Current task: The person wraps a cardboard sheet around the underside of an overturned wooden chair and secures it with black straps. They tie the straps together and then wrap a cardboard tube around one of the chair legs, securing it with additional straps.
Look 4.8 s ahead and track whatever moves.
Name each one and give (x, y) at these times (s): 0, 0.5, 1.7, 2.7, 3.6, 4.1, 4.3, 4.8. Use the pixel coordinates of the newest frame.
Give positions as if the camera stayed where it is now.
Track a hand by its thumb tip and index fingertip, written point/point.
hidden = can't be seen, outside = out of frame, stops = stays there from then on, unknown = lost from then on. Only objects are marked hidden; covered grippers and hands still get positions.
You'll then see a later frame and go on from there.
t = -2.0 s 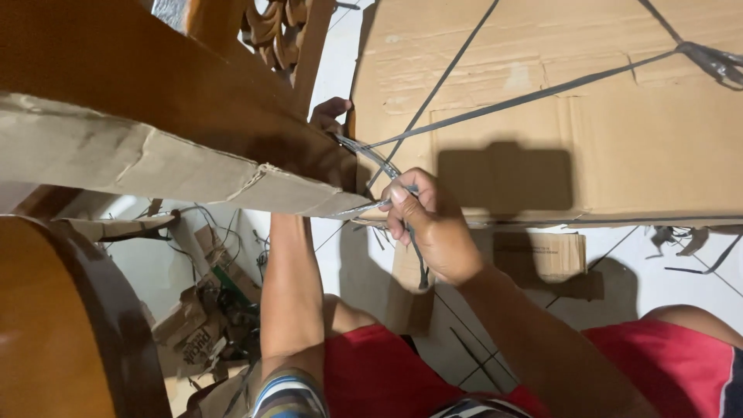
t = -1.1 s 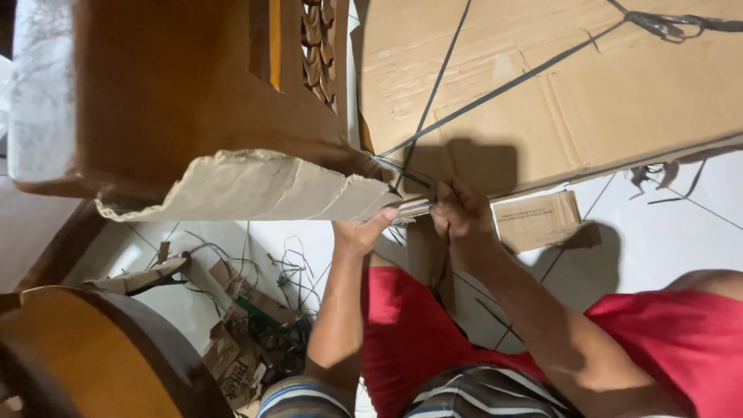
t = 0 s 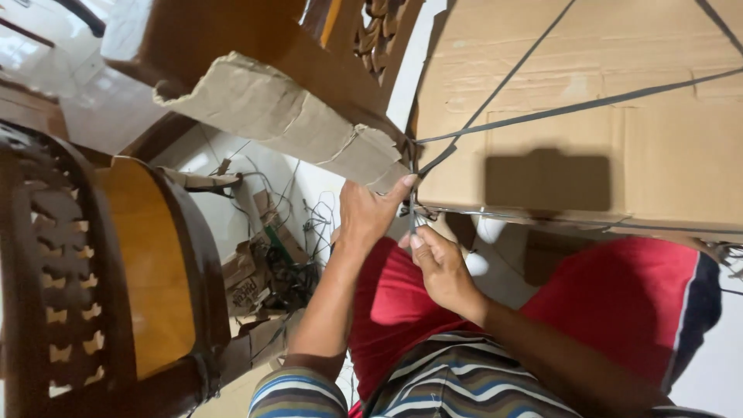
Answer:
black plastic strap: (413, 215) (408, 209) (406, 215) (413, 210) (403, 212) (401, 206) (397, 206) (405, 212)
left hand: (412, 181)/(387, 176) (412, 179)/(390, 223) (394, 196)/(396, 210) (406, 213)/(409, 225) (393, 212)/(400, 209) (394, 213)/(404, 211) (391, 214)/(401, 214) (397, 209)/(406, 211)
right hand: (416, 236)/(401, 240) (400, 257)/(391, 262) (423, 241)/(421, 247) (441, 220)/(431, 223) (398, 223)/(393, 205) (411, 216)/(391, 204) (407, 219)/(415, 214) (441, 242)/(443, 245)

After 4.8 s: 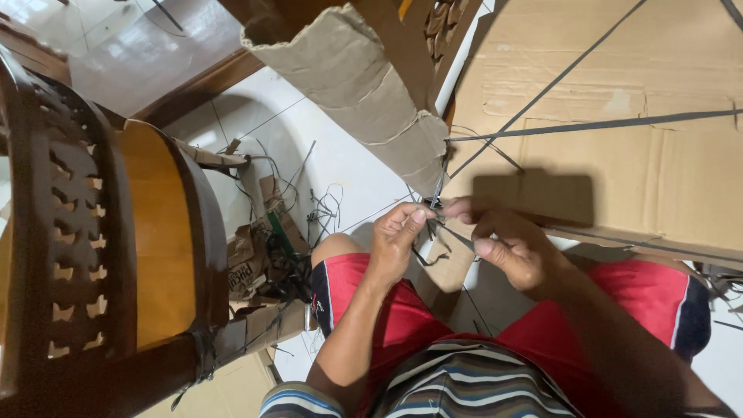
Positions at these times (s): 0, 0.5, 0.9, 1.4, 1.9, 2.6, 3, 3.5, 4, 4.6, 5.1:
black plastic strap: (434, 209) (427, 202) (423, 201) (413, 203) (434, 203) (430, 202) (430, 202) (428, 204) (431, 207) (430, 203) (424, 203)
left hand: (423, 206)/(432, 209) (397, 197)/(396, 194) (360, 170)/(379, 187) (381, 166)/(391, 193) (430, 203)/(437, 207) (430, 205)/(438, 212) (427, 202)/(427, 207) (428, 203)/(429, 216) (424, 203)/(425, 210) (423, 203)/(423, 215) (424, 203)/(424, 204)
right hand: (473, 242)/(473, 246) (495, 135)/(501, 156) (453, 185)/(463, 187) (459, 183)/(461, 181) (451, 212)/(450, 213) (438, 237)/(437, 220) (434, 243)/(428, 236) (441, 207)/(442, 205) (443, 212)/(439, 206) (445, 207)/(444, 209) (432, 200)/(436, 195)

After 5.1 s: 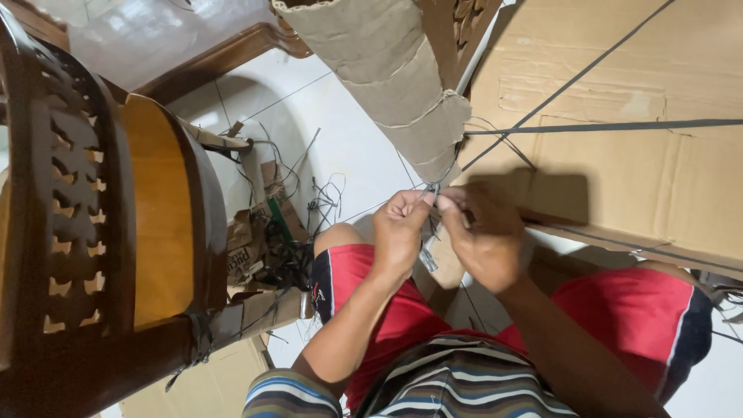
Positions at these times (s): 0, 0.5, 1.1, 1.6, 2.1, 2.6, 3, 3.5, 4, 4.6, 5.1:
black plastic strap: (434, 197) (433, 196) (434, 199) (434, 197) (435, 196) (430, 194) (428, 190) (443, 189) (443, 187) (448, 185) (456, 180)
curled cardboard sleeve: (385, 72) (385, 72) (385, 72) (385, 72) (385, 72) (385, 72) (385, 72) (385, 72) (376, 76) (365, 75) (375, 101)
left hand: (433, 198)/(433, 199) (425, 193)/(433, 202) (430, 198)/(438, 205) (427, 197)/(433, 205) (437, 202)/(435, 214) (403, 189)/(398, 208) (374, 158)/(388, 184) (452, 144)/(399, 108) (429, 103)/(399, 84) (405, 84)/(377, 66) (449, 183)/(422, 137)
right hand: (443, 195)/(448, 190) (448, 194)/(443, 190) (447, 207)/(447, 206) (447, 210)/(443, 205) (448, 205)/(450, 208) (480, 182)/(494, 189) (478, 158)/(486, 177) (482, 153)/(467, 183) (464, 165)/(458, 186) (463, 174)/(464, 194) (496, 152)/(491, 148)

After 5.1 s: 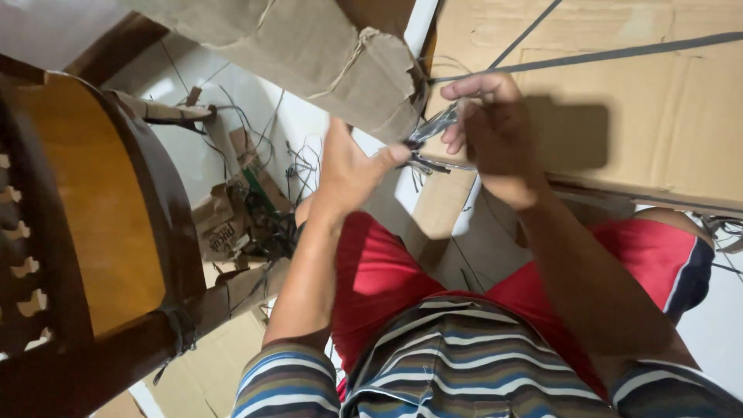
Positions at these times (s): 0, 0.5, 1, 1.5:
curled cardboard sleeve: (302, 56) (359, 72) stops
small metal cutter: hidden (403, 176) (406, 179) (421, 176)
left hand: (407, 149)/(377, 91) (415, 189)/(390, 166) (406, 183)/(398, 176) (425, 184)/(412, 178)
right hand: (464, 102)/(458, 97) (473, 93)/(470, 89) (469, 101)/(467, 98) (483, 94)/(464, 89)

